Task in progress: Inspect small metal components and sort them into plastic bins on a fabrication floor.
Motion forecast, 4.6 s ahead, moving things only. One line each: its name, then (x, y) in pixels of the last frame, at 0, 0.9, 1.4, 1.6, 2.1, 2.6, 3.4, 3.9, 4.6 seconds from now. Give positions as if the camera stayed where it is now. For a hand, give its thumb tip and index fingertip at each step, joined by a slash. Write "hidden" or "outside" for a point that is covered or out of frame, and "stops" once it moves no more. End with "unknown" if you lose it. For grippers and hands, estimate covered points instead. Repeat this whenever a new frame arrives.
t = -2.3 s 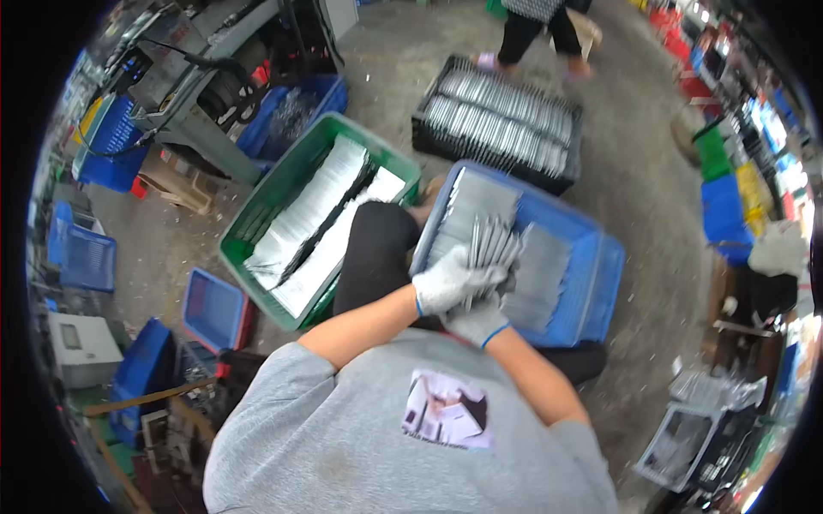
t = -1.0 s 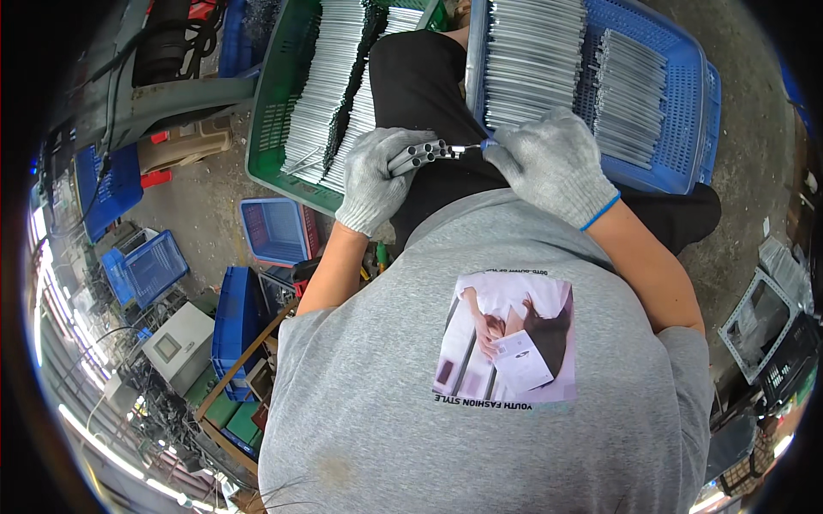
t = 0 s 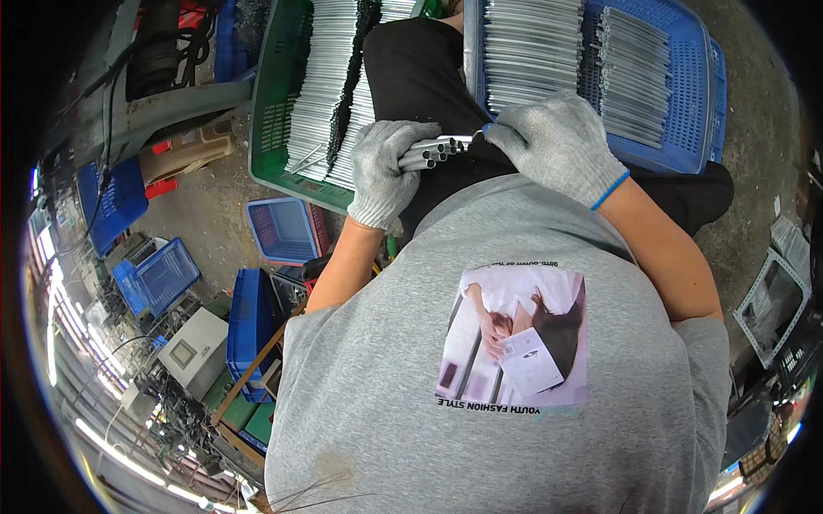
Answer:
bundle of silver metal tubes: (424, 153) (527, 102) (532, 99) (487, 92) (435, 119) (437, 139) (428, 141) (450, 122) (549, 96)
blue-handled deburring tool: (487, 130) (587, 62) (594, 72) (579, 92) (529, 139) (521, 145) (513, 136) (543, 118) (622, 102)
left hand: (438, 151)/(435, 131) (504, 102)/(515, 92) (513, 103)/(524, 89) (488, 111)/(492, 91) (435, 141)/(444, 123) (444, 142)/(446, 124) (435, 147)/(444, 126) (455, 128)/(458, 110) (527, 99)/(527, 91)
right hand: (503, 130)/(515, 137) (590, 68)/(594, 80) (599, 81)/(609, 80) (585, 97)/(592, 94) (533, 137)/(552, 152) (526, 144)/(547, 158) (533, 130)/(542, 138) (544, 122)/(550, 131) (626, 120)/(631, 108)

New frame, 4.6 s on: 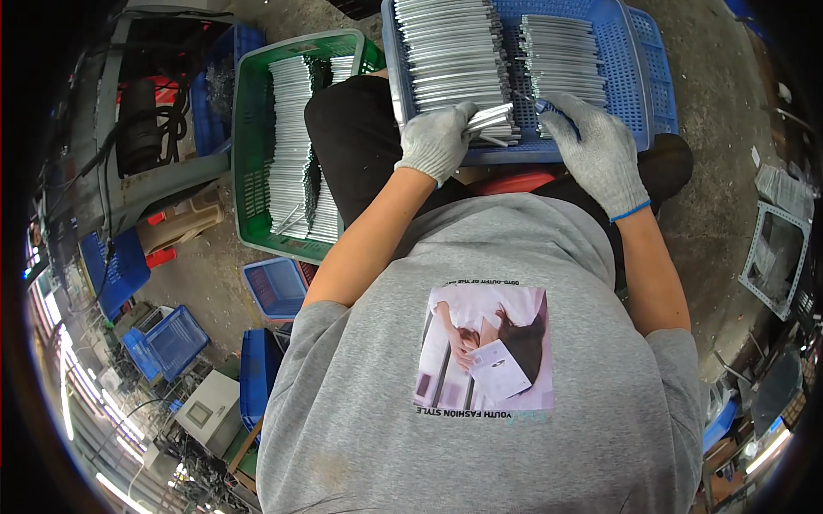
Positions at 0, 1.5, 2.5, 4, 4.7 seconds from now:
bundle of silver metal tubes: (482, 121) (385, 199) (385, 195) (386, 166) (386, 180)
blue-handled deburring tool: (543, 107) (455, 156) (453, 159) (461, 158) (453, 153)
left hand: (462, 129)/(462, 122) (391, 191)/(393, 166) (396, 185)/(397, 164) (394, 181)/(393, 170) (399, 178)/(392, 165)
right hand: (548, 122)/(555, 109) (469, 164)/(478, 164) (463, 163)/(471, 165) (471, 160)/(480, 155) (461, 152)/(478, 162)

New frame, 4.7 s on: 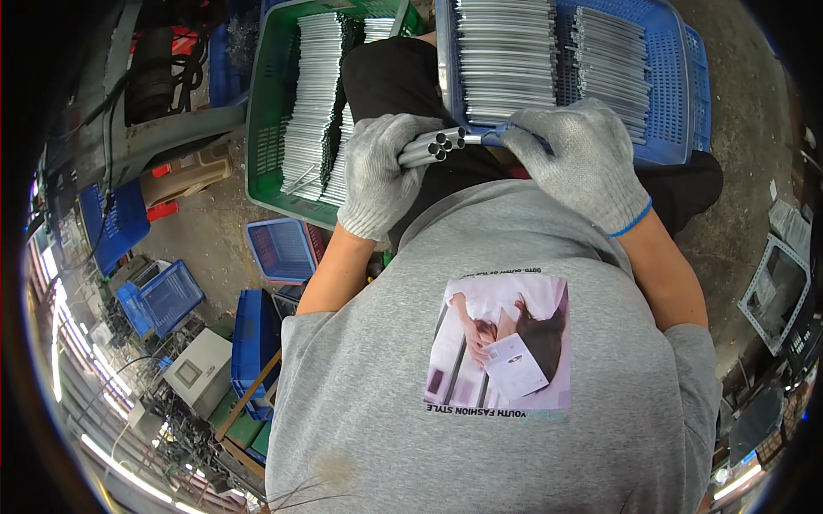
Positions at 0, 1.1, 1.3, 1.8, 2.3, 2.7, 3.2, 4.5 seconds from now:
bundle of silver metal tubes: (427, 148) (448, 118) (500, 98) (509, 91) (429, 123) (443, 145) (442, 157) (520, 109)
blue-handled deburring tool: (504, 130) (527, 104) (568, 91) (585, 102) (536, 135) (527, 140) (519, 141) (588, 106)
left hand: (441, 148)/(436, 133) (457, 125)/(456, 113) (487, 102)/(492, 94) (499, 103)/(501, 90) (450, 148)/(454, 128) (459, 154)/(460, 137) (464, 154)/(464, 137) (512, 110)/(519, 97)
right hand: (514, 130)/(528, 144) (539, 113)/(544, 113) (573, 104)/(581, 103) (590, 104)/(596, 114) (545, 139)/(553, 142) (542, 142)/(549, 147) (535, 142)/(541, 147) (596, 105)/(602, 119)

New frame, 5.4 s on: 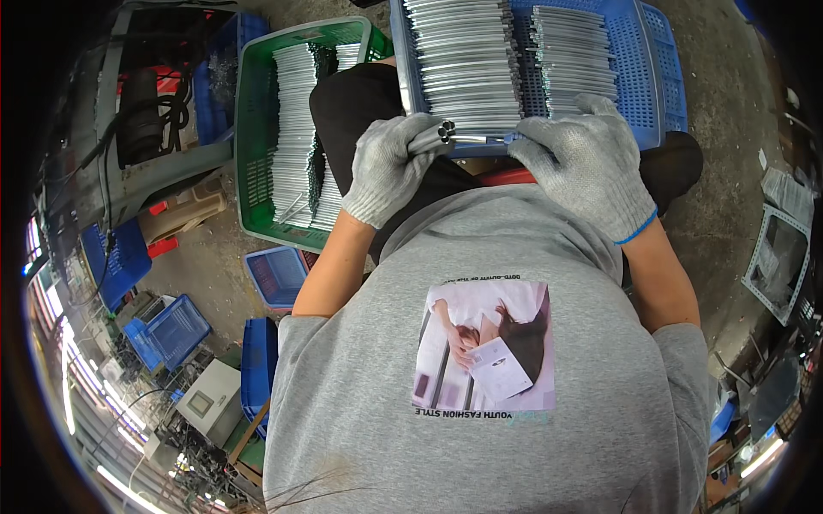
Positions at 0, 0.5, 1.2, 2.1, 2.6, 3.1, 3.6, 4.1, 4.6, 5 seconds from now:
bundle of silver metal tubes: (431, 137) (433, 155) (424, 158) (486, 112) (452, 119) (440, 140) (439, 153) (441, 153) (445, 145) (489, 109)
blue-handled deburring tool: (511, 137) (507, 136) (502, 132) (556, 105) (534, 125) (515, 134) (511, 132) (508, 136) (507, 135) (565, 111)
left hand: (422, 151)/(438, 134) (430, 151)/(443, 131) (440, 150)/(440, 134) (467, 118)/(477, 102) (447, 133)/(460, 114) (446, 153)/(455, 130) (460, 147)/(454, 133) (462, 151)/(458, 136) (454, 144)/(460, 131) (473, 113)/(476, 109)
right hand: (525, 143)/(529, 136) (520, 142)/(527, 142) (510, 130)/(524, 143) (564, 117)/(572, 110) (546, 134)/(550, 127) (530, 140)/(536, 134) (524, 136)/(531, 139) (523, 138)/(528, 139) (519, 134)/(528, 147) (572, 119)/(579, 113)

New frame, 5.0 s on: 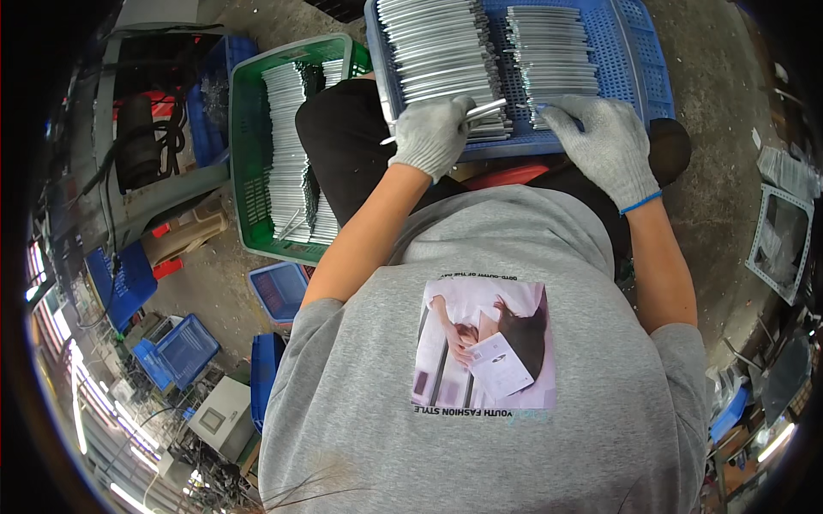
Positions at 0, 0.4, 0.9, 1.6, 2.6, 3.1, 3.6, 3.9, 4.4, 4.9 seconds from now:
bundle of silver metal tubes: (471, 114) (470, 117) (434, 136) (426, 134) (424, 166) (425, 169) (449, 125) (464, 116) (442, 125) (440, 131)
blue-handled deburring tool: (543, 109) (533, 119) (493, 134) (492, 136) (484, 145) (484, 144) (513, 110) (521, 119) (510, 129) (504, 130)
left hand: (455, 119)/(459, 115) (459, 125)/(464, 111) (446, 146)/(442, 127) (433, 148)/(438, 134) (429, 151)/(436, 134) (432, 150)/(436, 135) (437, 123)/(449, 107) (443, 118)/(453, 105) (447, 135)/(446, 126) (445, 143)/(444, 130)
right hand: (549, 116)/(557, 110) (543, 118)/(555, 132) (504, 141)/(511, 135) (496, 136)/(515, 145) (495, 149)/(504, 149) (497, 144)/(507, 150) (519, 113)/(530, 117) (531, 125)/(540, 125) (522, 137)/(527, 127) (515, 138)/(523, 132)

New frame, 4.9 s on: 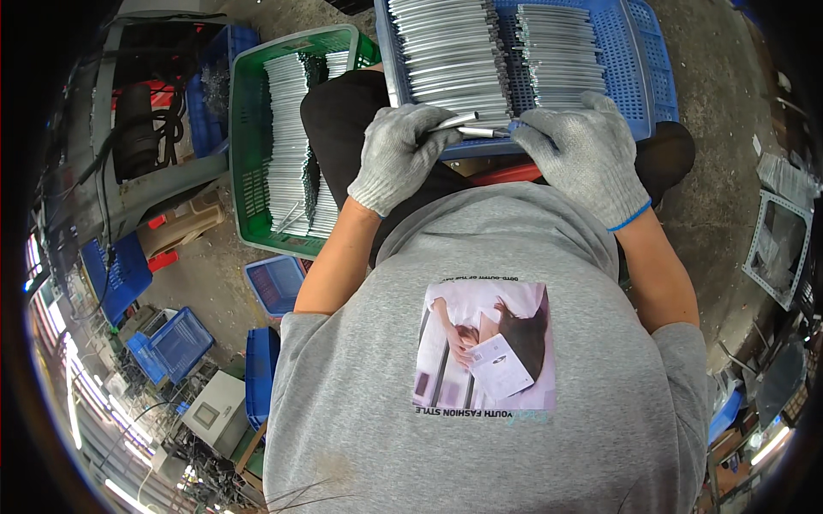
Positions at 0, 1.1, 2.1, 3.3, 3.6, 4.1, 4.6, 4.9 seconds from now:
bundle of silver metal tubes: (449, 125) (443, 129) (456, 111) (454, 133) (456, 132) (456, 133) (472, 114) (479, 123)
blue-handled deburring tool: (514, 126) (504, 127) (529, 119) (507, 127) (502, 139) (499, 138) (545, 104) (558, 126)
left hand: (453, 137)/(453, 124) (441, 142)/(448, 124) (453, 114)/(446, 108) (459, 139)/(456, 128) (458, 143)/(453, 131) (455, 144)/(453, 131) (471, 123)/(467, 110) (471, 124)/(466, 112)
right hand: (526, 135)/(532, 129) (517, 129)/(524, 125) (540, 127)/(546, 125) (519, 131)/(527, 134) (510, 141)/(525, 149) (514, 142)/(522, 141) (552, 107)/(556, 112) (565, 133)/(571, 127)

